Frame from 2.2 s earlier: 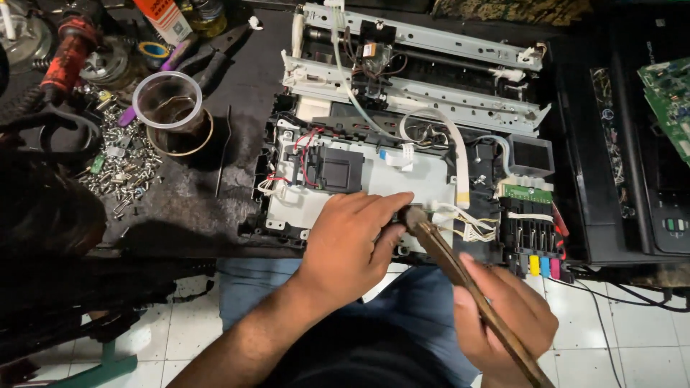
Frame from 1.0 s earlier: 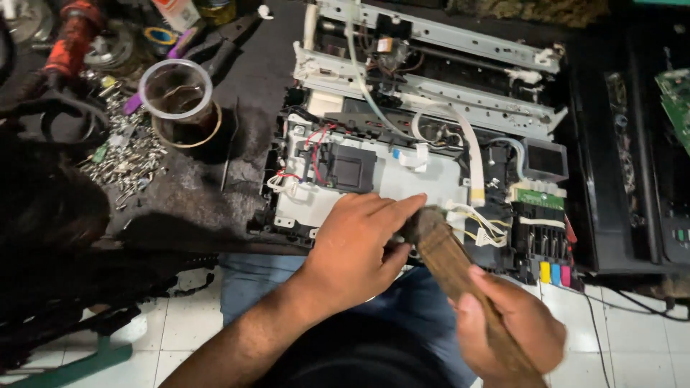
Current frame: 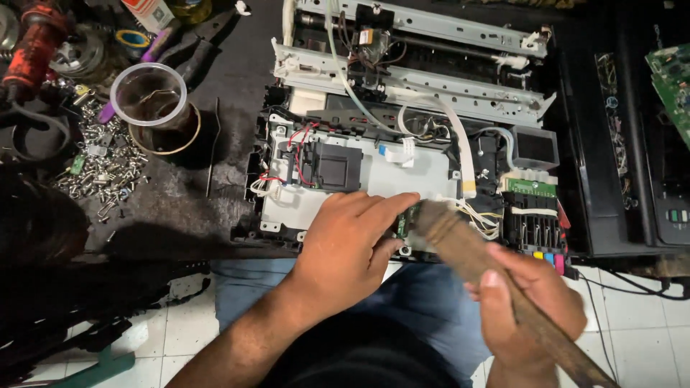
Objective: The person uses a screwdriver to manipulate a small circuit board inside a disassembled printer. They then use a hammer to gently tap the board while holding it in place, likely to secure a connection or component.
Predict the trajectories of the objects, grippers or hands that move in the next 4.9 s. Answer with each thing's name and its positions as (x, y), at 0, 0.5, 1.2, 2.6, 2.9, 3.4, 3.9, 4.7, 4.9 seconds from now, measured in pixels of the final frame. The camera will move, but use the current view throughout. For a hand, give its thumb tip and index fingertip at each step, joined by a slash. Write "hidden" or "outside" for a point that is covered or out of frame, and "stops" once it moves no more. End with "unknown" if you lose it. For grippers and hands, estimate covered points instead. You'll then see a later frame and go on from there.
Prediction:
wooden-handled brush: (509, 291) (504, 296) (508, 301) (517, 291) (522, 299) (535, 298) (538, 301) (538, 255) (534, 243)
small green circuit board: (408, 221) (405, 225) (408, 219) (410, 214) (412, 217) (413, 218) (417, 216) (430, 219) (442, 225)
left hand: (395, 245)/(415, 198) (392, 246)/(417, 198) (397, 238)/(417, 193) (395, 231)/(415, 187) (398, 234)/(421, 198) (396, 236)/(418, 199) (395, 235)/(419, 200) (404, 234)/(429, 207) (404, 231)/(436, 214)
right hand: (487, 272)/(487, 253) (492, 279)/(496, 257) (486, 276)/(492, 253) (488, 270)/(500, 256) (493, 276)/(508, 251) (502, 275)/(513, 246) (500, 275)/(509, 249) (506, 235)/(487, 200) (493, 231)/(486, 201)

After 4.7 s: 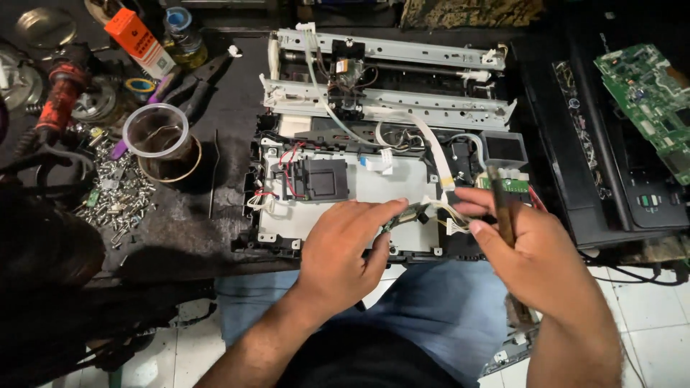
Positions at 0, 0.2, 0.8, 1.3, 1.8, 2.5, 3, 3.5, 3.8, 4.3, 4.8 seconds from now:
wooden-handled brush: (508, 239) (503, 228) (510, 217) (520, 241) (575, 306) (462, 245) (428, 276) (492, 275) (445, 282) (463, 263) (448, 285)
small green circuit board: (405, 214) (416, 218) (427, 230) (397, 197) (396, 195) (389, 194) (392, 184) (390, 192) (385, 185) (386, 193) (395, 182)
white and yellow wire harness: (453, 216) (454, 214) (455, 214) (455, 234) (450, 218) stops
left hand: (385, 231)/(403, 203) (385, 228)/(409, 209) (402, 234)/(420, 244) (384, 225)/(383, 189) (385, 221)/(370, 179) (386, 217)/(372, 176) (387, 218)/(369, 174) (386, 219)/(369, 176) (384, 220)/(366, 174) (387, 220)/(372, 175) (381, 217)/(374, 171)
right hand: (477, 224)/(458, 196) (466, 222)/(458, 196) (474, 203)/(473, 191) (489, 235)/(475, 219) (639, 327)/(612, 266) (488, 335)/(481, 270) (480, 337)/(470, 288) (528, 334)/(514, 282) (469, 337)/(456, 311) (468, 313)/(452, 294) (465, 332)/(453, 316)

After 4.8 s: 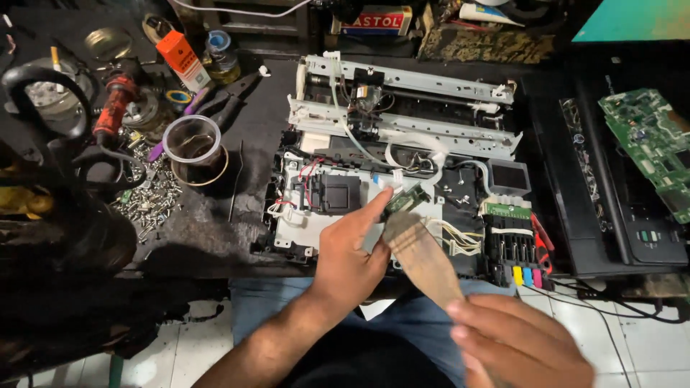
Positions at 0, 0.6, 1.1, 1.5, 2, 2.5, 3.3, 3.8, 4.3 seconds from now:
wooden-handled brush: (448, 296) (446, 286) (488, 252) (491, 252) (465, 253) (491, 240) (625, 42) (526, 230) (458, 278)
small green circuit board: (405, 200) (404, 196) (398, 185) (396, 171) (398, 170) (393, 175) (400, 171) (400, 170) (406, 187)
left hand: (390, 231)/(387, 189) (397, 223)/(389, 185) (395, 206)/(391, 168) (390, 198)/(388, 156) (387, 198)/(387, 154) (389, 199)/(386, 156) (395, 200)/(387, 157) (393, 199)/(386, 155) (399, 211)/(394, 172)
right hand: (461, 340)/(451, 324) (468, 335)/(457, 310) (473, 263)/(489, 224) (466, 253)/(471, 219) (452, 251)/(457, 235) (472, 228)/(465, 216) outside/(540, 23) (517, 249)/(528, 200) (458, 300)/(453, 284)

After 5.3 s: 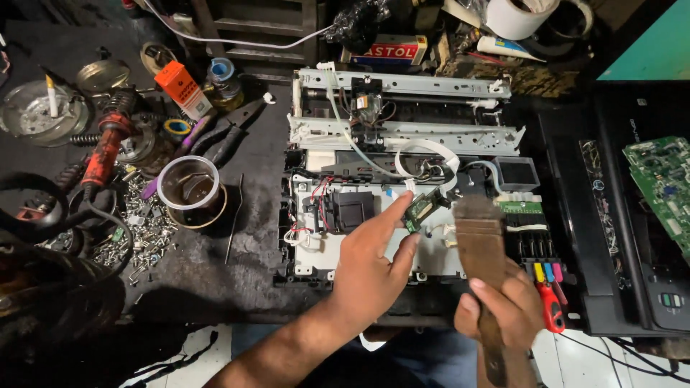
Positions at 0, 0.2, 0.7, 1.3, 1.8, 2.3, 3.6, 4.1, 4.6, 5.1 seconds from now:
wooden-handled brush: (487, 286) (509, 297) (508, 299) (477, 312) (435, 315) (475, 311) (488, 312) (442, 306) (484, 306) (446, 315)
small green circuit board: (424, 208) (430, 213) (393, 208) (396, 209) (391, 212) (391, 211) (385, 223) (387, 214) (390, 224) (393, 212)
left hand: (417, 237)/(407, 194) (419, 243)/(416, 195) (374, 231)/(389, 185) (378, 234)/(392, 190) (377, 232)/(391, 191) (380, 232)/(389, 190) (388, 243)/(388, 196) (387, 234)/(387, 198) (385, 244)/(388, 211) (375, 231)/(384, 210)
right hand: (471, 298)/(479, 283) (498, 314)/(505, 291) (489, 292)/(516, 270) (448, 304)/(464, 293) (425, 308)/(435, 301) (446, 304)/(469, 286) (461, 303)/(483, 284) (439, 316)/(444, 291) (462, 297)/(466, 283) (438, 319)/(452, 296)

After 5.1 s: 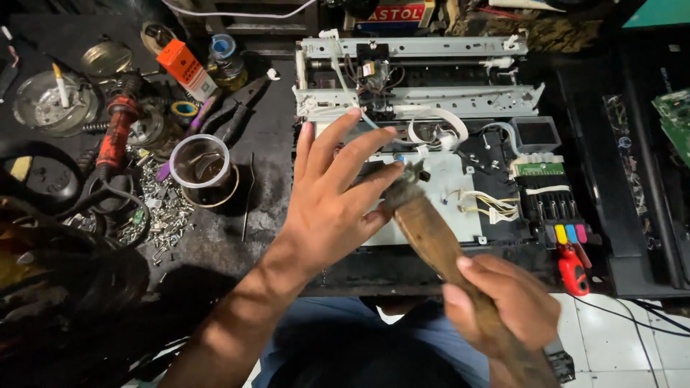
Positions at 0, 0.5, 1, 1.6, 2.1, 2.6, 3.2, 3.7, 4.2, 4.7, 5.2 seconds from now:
wooden-handled brush: (464, 278) (508, 266) (494, 283) (526, 271) (541, 299) (567, 302) (525, 290) (560, 293) (541, 312) (582, 301) (535, 311)
small green circuit board: (405, 176) (405, 185) (407, 176) (404, 180) (406, 176) (427, 184) (412, 173) (420, 180) (422, 179) (422, 191) (415, 179)
left hand: (387, 197)/(396, 173) (407, 209)/(410, 169) (409, 193)/(411, 162) (419, 194)/(404, 167) (418, 196)/(402, 161) (436, 214)/(413, 176) (415, 194)/(427, 200) (419, 203)/(436, 203) (411, 197)/(433, 213) (411, 204)/(427, 229) (410, 200)/(430, 227)
right hand: (456, 281)/(469, 259) (487, 265)/(472, 260) (474, 272)/(463, 265) (495, 267)/(489, 247) (507, 275)/(498, 259) (521, 302)/(512, 271) (496, 262)/(471, 269) (509, 276)/(495, 252) (483, 296)/(484, 273) (501, 292)/(504, 273) (474, 291)/(477, 279)

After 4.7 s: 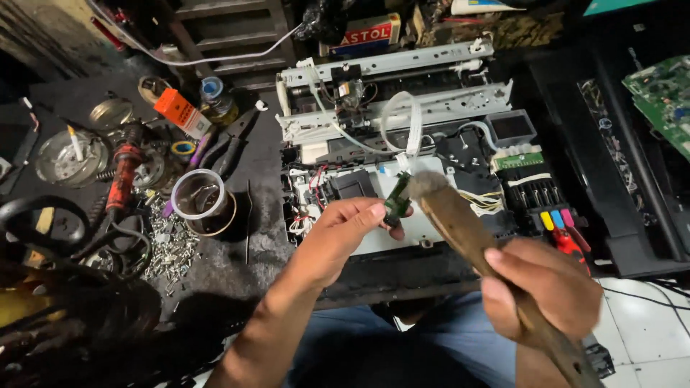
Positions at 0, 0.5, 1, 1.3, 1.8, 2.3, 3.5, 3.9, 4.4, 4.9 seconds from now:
wooden-handled brush: (500, 275) (468, 289) (501, 289) (502, 299) (634, 267) (614, 269) (591, 274) (559, 272) stops
small green circuit board: (398, 197) (391, 187) (397, 193) (391, 195) (376, 182) (394, 213) (388, 222) (374, 238) stops
disassembled printer chassis: (405, 149) (405, 149) (405, 149) (405, 149) (405, 149) (405, 149) (405, 149) (405, 149) (405, 149) (406, 167)
left hand: (382, 210)/(403, 231) (382, 206)/(404, 229) (383, 209)/(400, 229) (377, 208)/(402, 211) (372, 207)/(383, 179) (399, 237)/(378, 193) (393, 250)/(381, 203) (300, 272)/(268, 242) (304, 276)/(291, 264) (309, 289)/(298, 278)
right hand: (482, 284)/(485, 266) (453, 285)/(455, 273) (482, 283)/(478, 290) (494, 297)/(493, 297) (628, 289)/(630, 243) (589, 259)/(607, 239) (574, 293)/(597, 252) (622, 289)/(676, 269) (568, 250)/(598, 221) (568, 263)/(599, 232)

